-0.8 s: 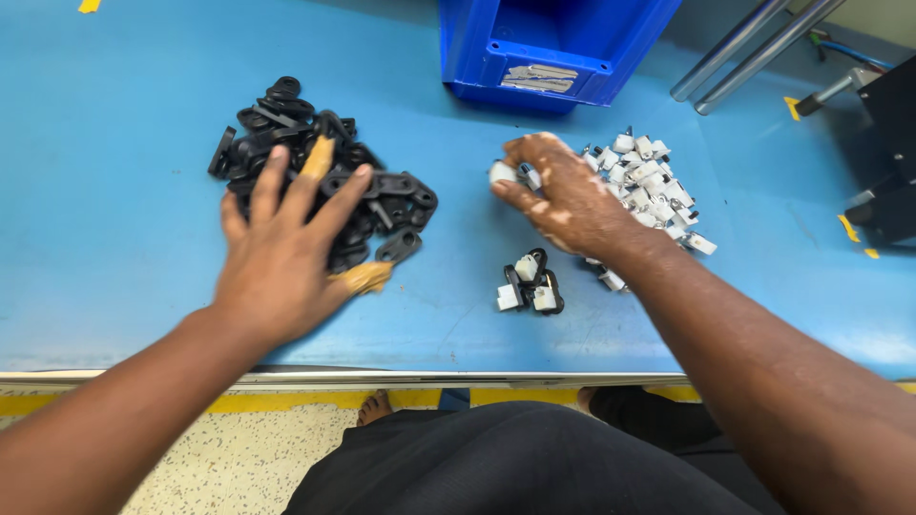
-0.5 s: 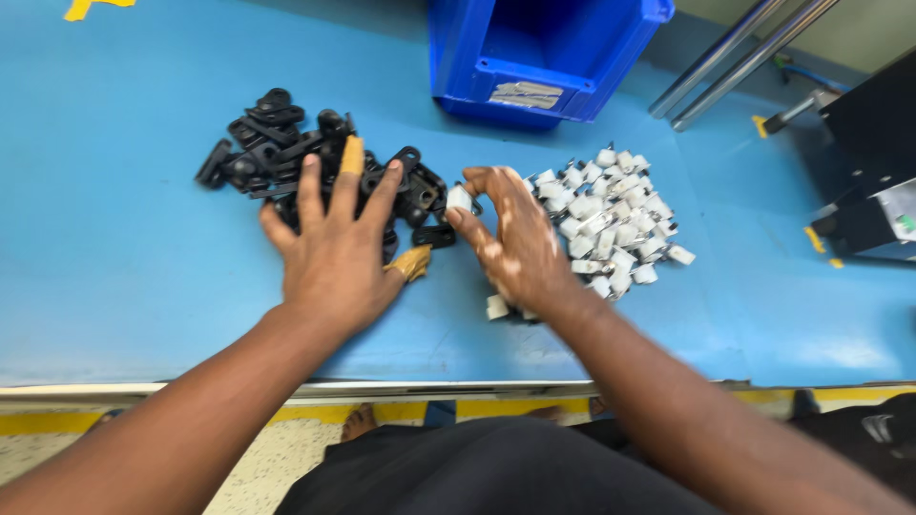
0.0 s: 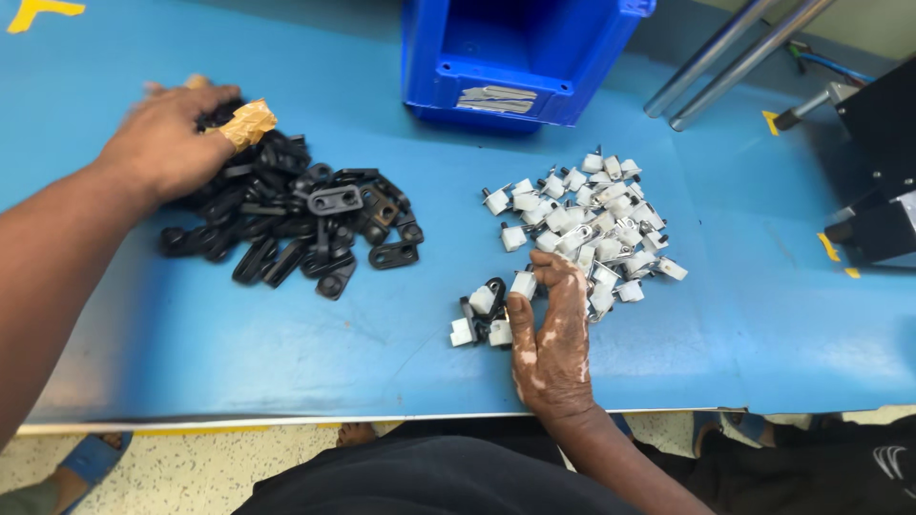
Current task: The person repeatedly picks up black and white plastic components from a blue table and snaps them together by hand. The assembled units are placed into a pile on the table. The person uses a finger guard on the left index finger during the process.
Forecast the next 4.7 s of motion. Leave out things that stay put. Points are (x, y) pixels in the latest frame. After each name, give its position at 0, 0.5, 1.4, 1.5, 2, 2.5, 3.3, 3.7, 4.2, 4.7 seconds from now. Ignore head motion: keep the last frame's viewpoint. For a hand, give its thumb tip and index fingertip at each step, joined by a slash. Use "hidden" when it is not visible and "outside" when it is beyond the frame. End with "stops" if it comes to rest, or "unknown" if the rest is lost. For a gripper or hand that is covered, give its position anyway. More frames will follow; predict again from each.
white plastic component: (524, 285) (518, 281) (513, 279) (514, 279) (509, 278) (511, 280) (507, 231) (483, 209) (378, 142) (217, 56)
black plastic link: hidden hidden (304, 131) (304, 131) (299, 129) (339, 162) (434, 240) (453, 195) (390, 145) (201, 86)
pile of black plastic links: (293, 215) (332, 242) (325, 234) stops
left hand: (236, 132)/(243, 79) (313, 175)/(362, 148) (217, 133)/(248, 124) (220, 126)/(243, 123) (265, 139)/(270, 126) (230, 132)/(259, 82) (397, 226)/(440, 203) (401, 201)/(443, 214) (345, 151)/(388, 154) (155, 82)/(200, 73)
right hand: (511, 294)/(533, 272) (512, 288)/(532, 265) (504, 293)/(524, 269) (505, 291)/(527, 264) (498, 290)/(519, 272) (497, 293)/(522, 276) (493, 253)/(506, 213) (478, 235)/(489, 188) (388, 142)/(399, 89) (234, 76)/(213, 29)

